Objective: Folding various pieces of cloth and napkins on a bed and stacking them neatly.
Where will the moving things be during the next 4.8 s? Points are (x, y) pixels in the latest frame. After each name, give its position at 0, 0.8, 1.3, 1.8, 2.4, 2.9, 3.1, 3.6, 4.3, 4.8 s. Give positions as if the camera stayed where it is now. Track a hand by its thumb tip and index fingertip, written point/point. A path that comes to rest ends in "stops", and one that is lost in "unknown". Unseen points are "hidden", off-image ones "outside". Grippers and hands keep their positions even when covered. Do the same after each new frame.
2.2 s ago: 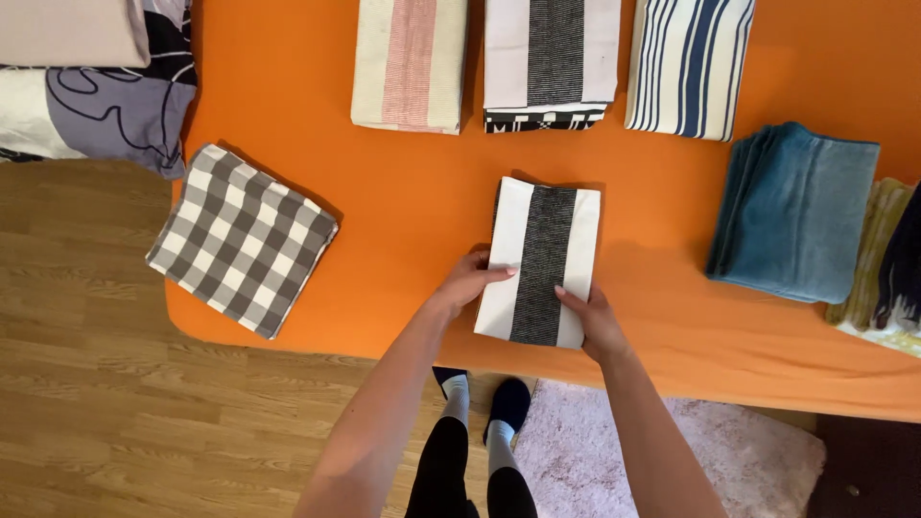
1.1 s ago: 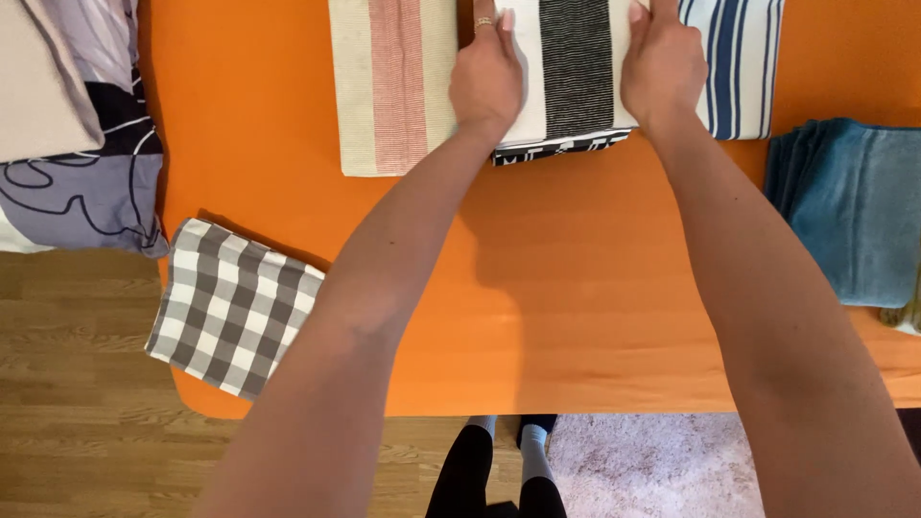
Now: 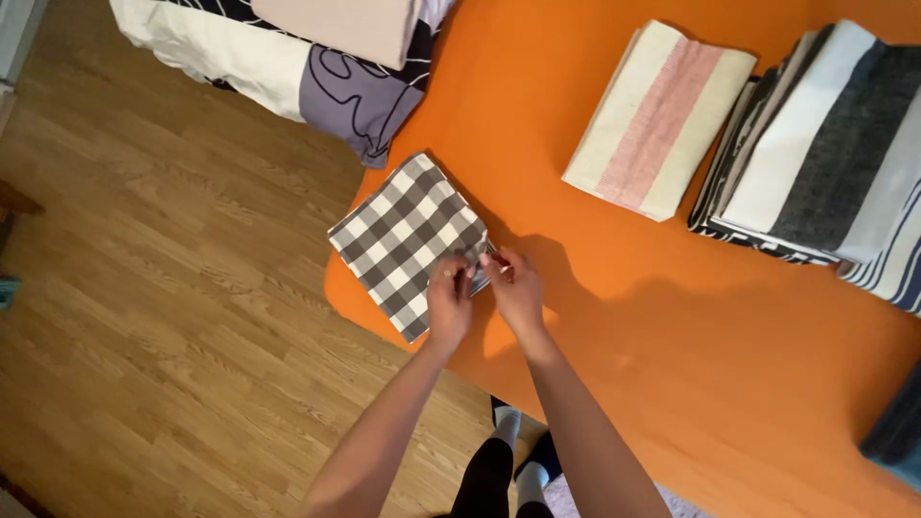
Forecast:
grey and white checked cloth: (409, 245) (586, 482) outside outside hidden hidden hidden hidden hidden hidden
left hand: (471, 271)/(469, 268) (553, 372)/(521, 316) outside outside unknown
right hand: (482, 257)/(492, 256) outside outside outside unknown

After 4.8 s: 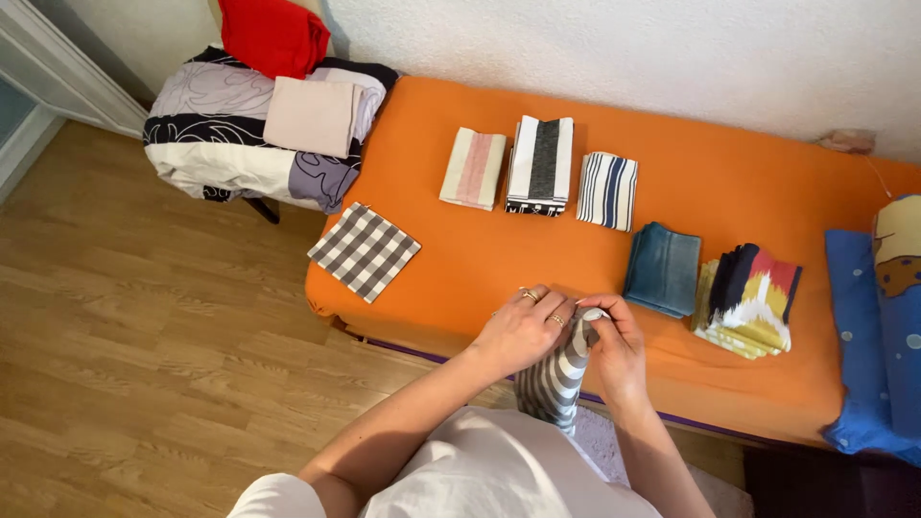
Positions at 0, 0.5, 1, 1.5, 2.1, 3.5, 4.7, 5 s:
grey and white checked cloth: (554, 374) (532, 373) (512, 367) (513, 370) (550, 319) (647, 334) (524, 299) (520, 308)
left hand: (565, 317)/(567, 309) (547, 322)/(556, 308) (523, 337)/(532, 316) (500, 321)/(502, 307) (395, 265)/(410, 266) (553, 299)/(575, 287) (413, 349)/(432, 338) (414, 348)/(420, 348)
right hand: (591, 315)/(583, 304) (568, 325)/(561, 312) (546, 338)/(539, 323) (547, 345)/(543, 338) (711, 319)/(722, 314) (776, 273)/(782, 263) (636, 393)/(616, 376) (619, 391)/(616, 377)

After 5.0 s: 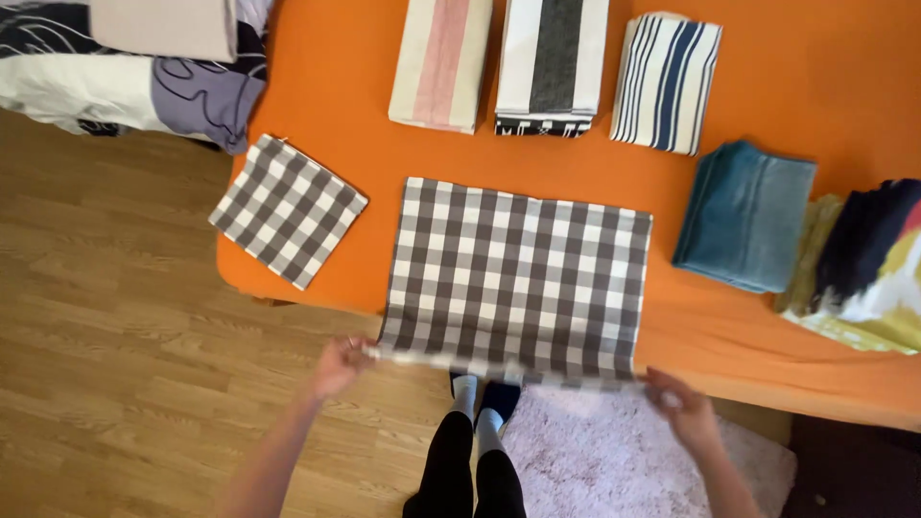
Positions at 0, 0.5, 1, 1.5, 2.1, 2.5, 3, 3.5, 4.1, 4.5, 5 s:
grey and white checked cloth: (515, 285) (526, 273) (523, 275) (524, 281) (529, 263) (527, 272) (527, 272) (527, 272) (568, 268) (727, 152) (574, 255)
left hand: (372, 358)/(381, 355) (390, 316)/(388, 321) (401, 352)/(399, 319) (381, 306)/(382, 293) (405, 217)/(401, 219) (483, 252)/(492, 227) (448, 248)/(428, 208) (524, 232)/(518, 200) (598, 231)/(576, 227) (633, 179)/(613, 160) (534, 283)/(520, 279)
right hand: (649, 393)/(646, 370) (642, 350)/(641, 366) (617, 385)/(633, 343) (654, 357)/(656, 347) (655, 269)/(664, 283) (533, 280)/(537, 248) (594, 267)/(626, 235) (551, 340)/(549, 338) (594, 292)/(595, 283) (703, 248)/(709, 236) (585, 309)/(582, 316)

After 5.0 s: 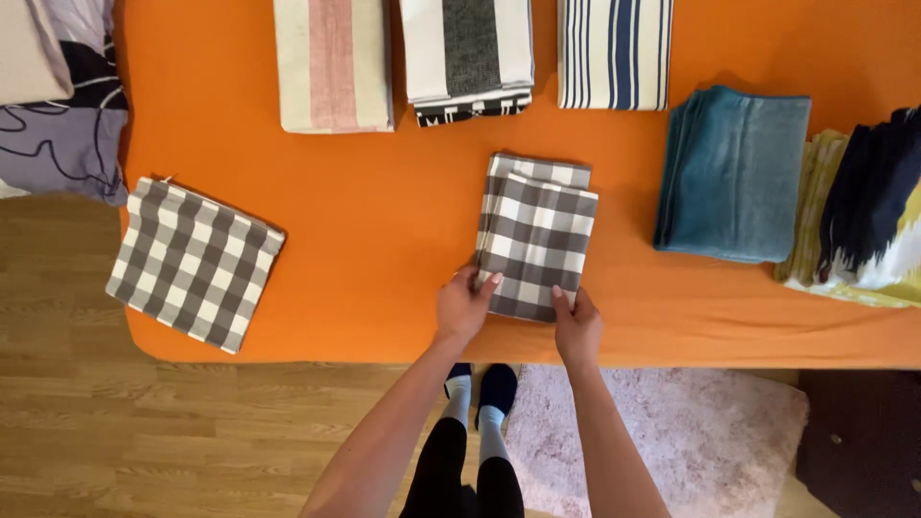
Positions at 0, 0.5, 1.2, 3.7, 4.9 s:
grey and white checked cloth: (537, 237) (539, 231) (536, 233) (434, 44) (499, 44)
left hand: (496, 276)/(482, 273) (490, 257)/(484, 259) (540, 301)/(539, 294) outside (452, 8)/(460, 23)
right hand: (559, 294)/(557, 301) (570, 271)/(571, 266) (587, 274)/(581, 260) (444, 7)/(440, 11) unknown

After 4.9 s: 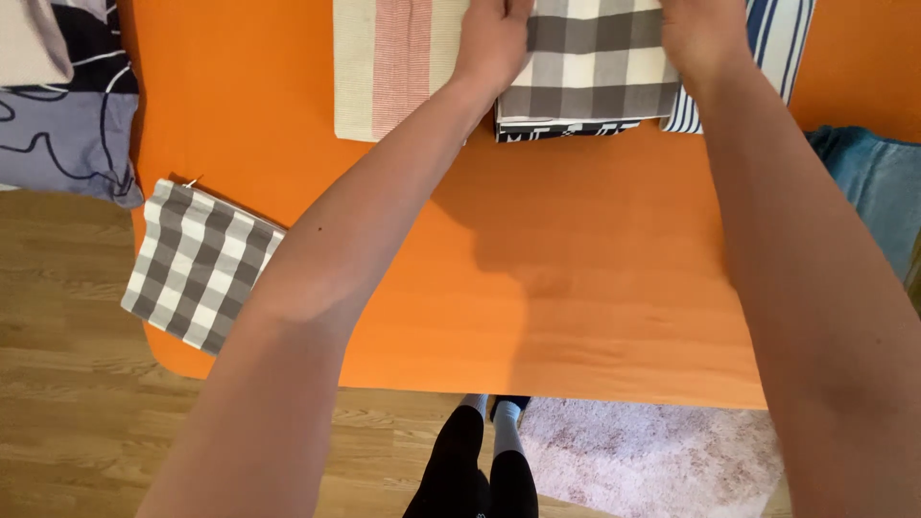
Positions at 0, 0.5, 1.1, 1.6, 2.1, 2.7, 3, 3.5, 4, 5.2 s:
grey and white checked cloth: (593, 58) (591, 59) (569, 63) stops
grey and white checked cloth: (196, 265) (196, 265) (196, 265) (196, 265) (192, 300) (306, 508) outside hidden hidden outside
left hand: outside/(529, 14) (513, 1)/(517, 2) outside (501, 164)/(483, 103) (320, 284)/(313, 261) outside/(376, 517) outside unknown

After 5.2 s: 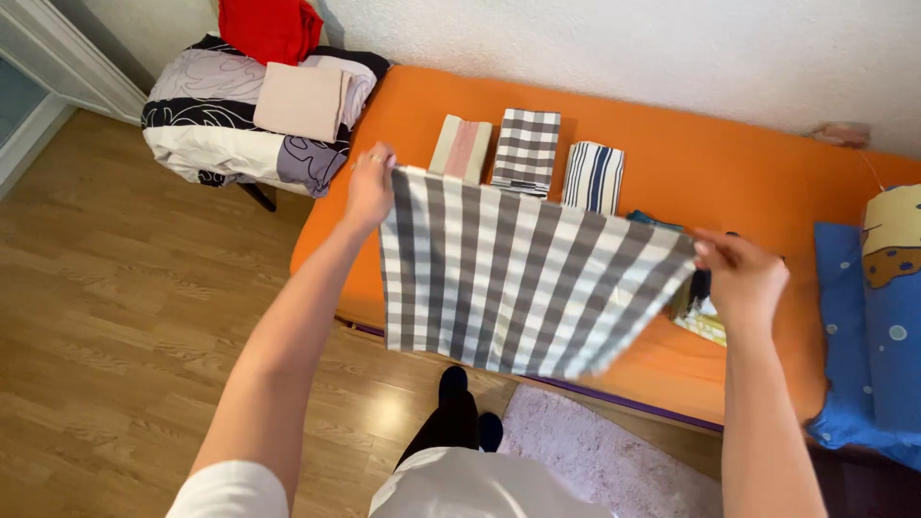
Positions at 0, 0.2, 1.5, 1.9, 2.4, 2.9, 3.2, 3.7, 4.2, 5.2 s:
grey and white checked cloth: (518, 273) (515, 204) (521, 265) (519, 271) (515, 278) (524, 278) (520, 282) (518, 276) (510, 290) (539, 271)
left hand: (384, 159)/(391, 164) (380, 118)/(390, 116) (431, 279)/(423, 272) (417, 304)/(417, 296) (414, 314)/(421, 307) (429, 256)/(426, 257) (430, 249)/(427, 250) (469, 239)/(462, 226) (527, 277)/(517, 274) (499, 291)/(494, 292)
right hand: (704, 244)/(702, 232) (703, 200)/(697, 184) (606, 322)/(617, 319) (602, 350)/(607, 341) (609, 361)/(603, 336) (623, 306)/(627, 313) (613, 297)/(622, 306) (583, 318)/(599, 320) (513, 314)/(512, 317) (546, 305)/(547, 311)

